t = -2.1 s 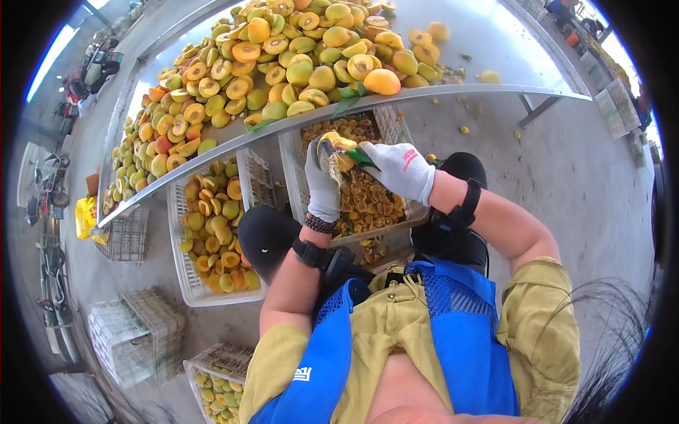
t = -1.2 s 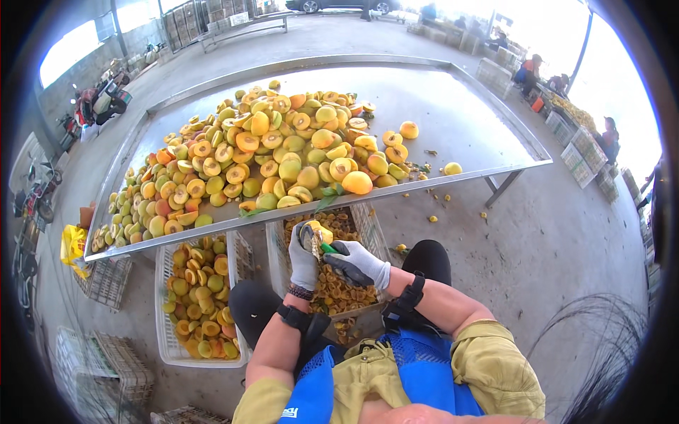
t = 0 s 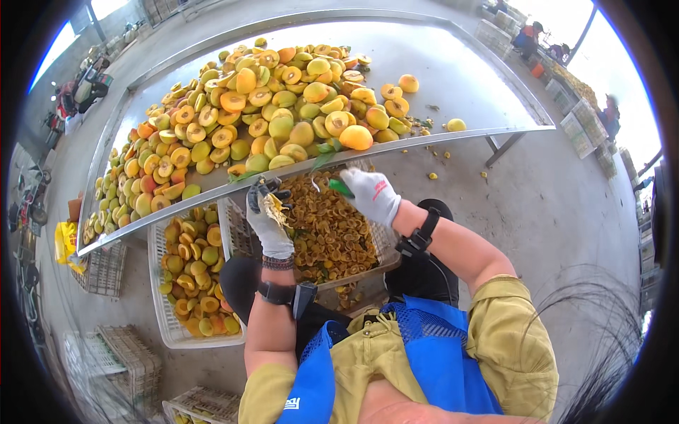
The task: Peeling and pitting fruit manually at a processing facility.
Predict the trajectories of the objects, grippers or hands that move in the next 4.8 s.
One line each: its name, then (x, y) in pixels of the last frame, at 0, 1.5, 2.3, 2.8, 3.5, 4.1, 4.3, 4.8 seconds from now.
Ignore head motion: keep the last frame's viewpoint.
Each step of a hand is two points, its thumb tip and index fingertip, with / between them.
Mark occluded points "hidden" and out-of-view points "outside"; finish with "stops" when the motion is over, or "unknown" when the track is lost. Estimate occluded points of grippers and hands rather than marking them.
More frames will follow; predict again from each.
green-handled pitting tool: (336, 185) (339, 177) (335, 204) (337, 210) (334, 212) (319, 209) (314, 209) (315, 214)
large orange peach half: (355, 138) (305, 188) (316, 203) (319, 210) (316, 209) (306, 196) (303, 192) (307, 200)
left hand: (260, 192)/(264, 180) (286, 191)/(307, 180) (298, 194)/(311, 183) (304, 195)/(322, 192) (297, 192)/(317, 189) (296, 195)/(295, 192) (296, 193)/(295, 188) (293, 197)/(298, 194)
right hand: (350, 198)/(350, 184) (349, 193)/(352, 178) (347, 222)/(351, 207) (350, 226)/(351, 212) (345, 229)/(345, 215) (328, 228)/(332, 213) (312, 223)/(317, 221) (319, 226)/(322, 235)

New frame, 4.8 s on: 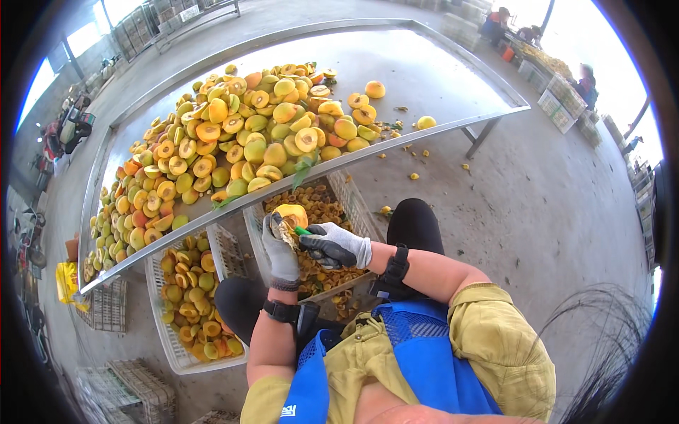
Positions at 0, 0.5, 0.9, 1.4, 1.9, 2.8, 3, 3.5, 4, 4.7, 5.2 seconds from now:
green-handled pitting tool: (300, 231) (303, 237) (303, 241) (325, 217) (337, 255) (369, 219) (368, 226) (387, 236) (391, 232) (399, 235) (377, 238)
large orange peach half: (291, 218) (294, 223) (294, 227) (267, 234) (281, 224) hidden hidden hidden hidden hidden hidden
left hand: (278, 217)/(283, 213) (281, 217)/(287, 215) (279, 220)/(288, 219) (255, 225)/(260, 221) (253, 229)/(268, 216) (183, 289)/(175, 292) (237, 306)/(222, 300) (205, 265)/(188, 270) (213, 261)/(197, 265) (201, 259)/(192, 259) (205, 317)/(189, 316)
right hand: (305, 242)/(310, 251) (305, 248)/(309, 256) (304, 252)/(308, 258) (323, 233)/(329, 231) (350, 263)/(351, 253) (373, 229)/(372, 225) (372, 234)/(371, 229) (392, 240)/(386, 233) (397, 240)/(392, 228) (407, 241)/(400, 232) (387, 242)/(376, 232)

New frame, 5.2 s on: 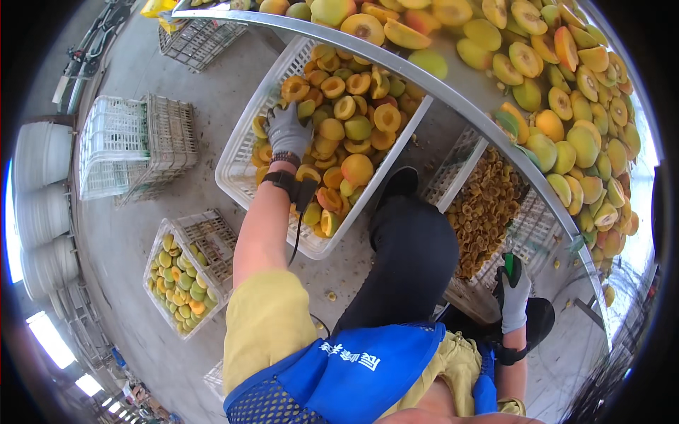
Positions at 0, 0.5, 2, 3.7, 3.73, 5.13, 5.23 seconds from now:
green-handled pitting tool: (508, 263) (504, 262) (503, 263) (537, 244) (537, 243) (556, 165) (559, 165)
green-skinned peach half: (540, 152) (540, 152) (540, 152) (540, 152) (540, 152) (550, 94) (599, 176)
left hand: (313, 125)/(298, 110) (306, 97)/(300, 82) (399, 106)/(395, 102) (336, 125)/(326, 110) (335, 125)/(325, 111) (468, 59)/(462, 29) (497, 94)/(505, 60)
right hand: (508, 275)/(513, 259) (500, 275)/(507, 261) (497, 274)/(506, 262) (530, 270)/(549, 250) (527, 268)/(546, 247) (545, 182)/(541, 172) (551, 180)/(541, 167)

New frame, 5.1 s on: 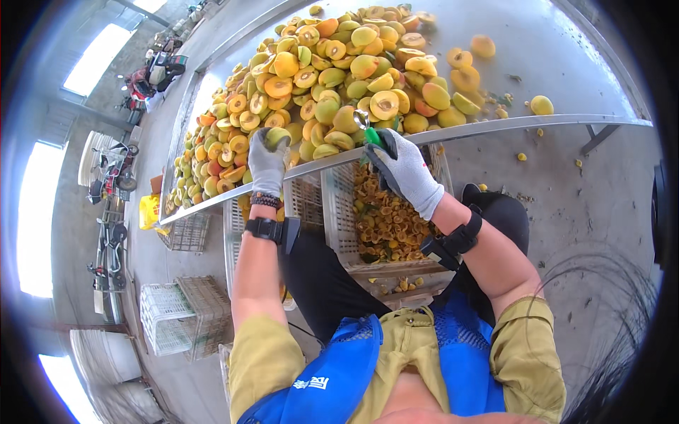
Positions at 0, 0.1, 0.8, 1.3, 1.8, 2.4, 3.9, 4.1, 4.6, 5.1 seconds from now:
green-handled pitting tool: (370, 134) (367, 133) (392, 145) (382, 170) (380, 179) (383, 194) (385, 192) (389, 192) (387, 199) (402, 180)
green-skinned peach half: (277, 139) (298, 141) (339, 163) (351, 170) (350, 177) (363, 191) (370, 180) (374, 183) (378, 191) (378, 180)
left hand: (293, 145)/(276, 134) (307, 149)/(292, 130) (349, 159)/(352, 146) (348, 167)/(359, 155) (353, 170)/(362, 162) (352, 168)/(373, 176) (379, 179)/(377, 174) (380, 179)/(380, 177) (371, 183)/(380, 182) (373, 183)/(382, 176)
right hand: (371, 153)/(374, 149) (367, 149)/(366, 148) (395, 167)/(400, 147) (395, 189)/(393, 167) (395, 199)/(390, 179) (396, 209)/(393, 192) (390, 199)/(391, 214) (391, 201)/(397, 214) (390, 213)/(393, 208) (391, 197)/(403, 189)

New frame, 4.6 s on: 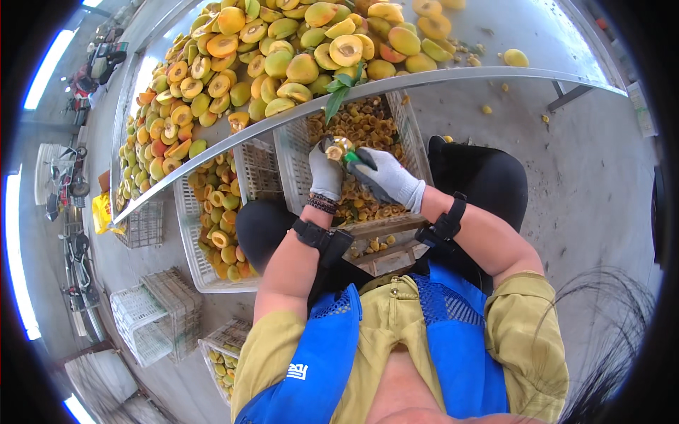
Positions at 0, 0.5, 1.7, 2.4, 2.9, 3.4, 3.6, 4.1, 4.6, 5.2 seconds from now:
green-handled pitting tool: (349, 156) (364, 135) (341, 137) (357, 144) (354, 138) (336, 129) (330, 135) (342, 171) (348, 176) (393, 76)
green-skinned peach half: (339, 148) (339, 135) (339, 132) (340, 128) (321, 131) (320, 124) (286, 126) hidden hidden hidden
yellow peach half with pit: (346, 50) (346, 50) (346, 50) (346, 50) (346, 50) (346, 50) (346, 50) (346, 50) (346, 50) (358, 61)
left hand: (329, 142)/(338, 140) (331, 141)/(341, 133) (337, 144)/(339, 131) (331, 141)/(332, 128) (346, 144)/(335, 126) (319, 133)/(320, 119) (280, 131)/(275, 118) (217, 235)/(219, 241) (278, 83)/(268, 61) (350, 71)/(340, 60)
right hand: (355, 171)/(357, 165) (354, 154)/(365, 145) (348, 151)/(353, 138) (357, 160)/(366, 153) (352, 160)/(356, 161) (335, 149)/(333, 137) (332, 153)/(332, 139) (358, 186)/(356, 177) (368, 188)/(364, 181) (384, 101)/(392, 84)

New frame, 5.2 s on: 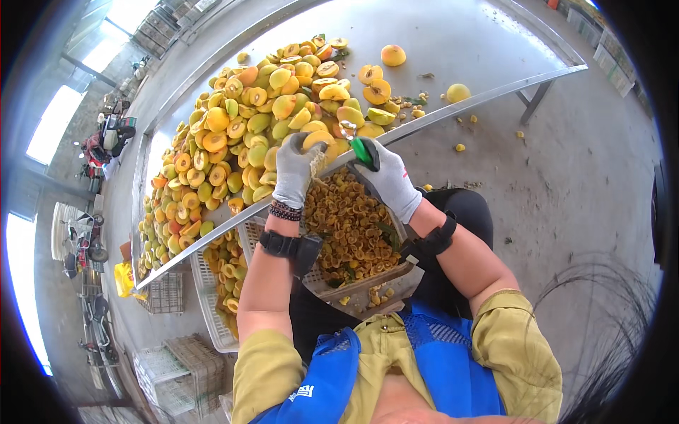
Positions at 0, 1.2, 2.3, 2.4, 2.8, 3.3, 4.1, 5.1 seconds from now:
green-handled pitting tool: (359, 147) (324, 210) (314, 220) (306, 217) (308, 223) (311, 224) (311, 223) (354, 244)
yellow peach half with pit: (319, 145) (300, 213) (299, 212) (296, 209) (297, 214) (300, 217) (300, 214) (290, 227)
left hand: (324, 149)/(315, 140) (292, 217)/(306, 203) (294, 214)/(298, 207) (292, 213)/(295, 207) (293, 212)/(293, 207) (289, 214)/(300, 210) (291, 215)/(297, 211) (275, 228)/(289, 216)
right hand: (354, 172)/(360, 155) (340, 223)/(333, 209) (324, 235)/(324, 223) (326, 234)/(318, 218) (314, 240)/(315, 228) (322, 243)/(319, 229) (311, 244)/(313, 237) (365, 254)/(362, 248)

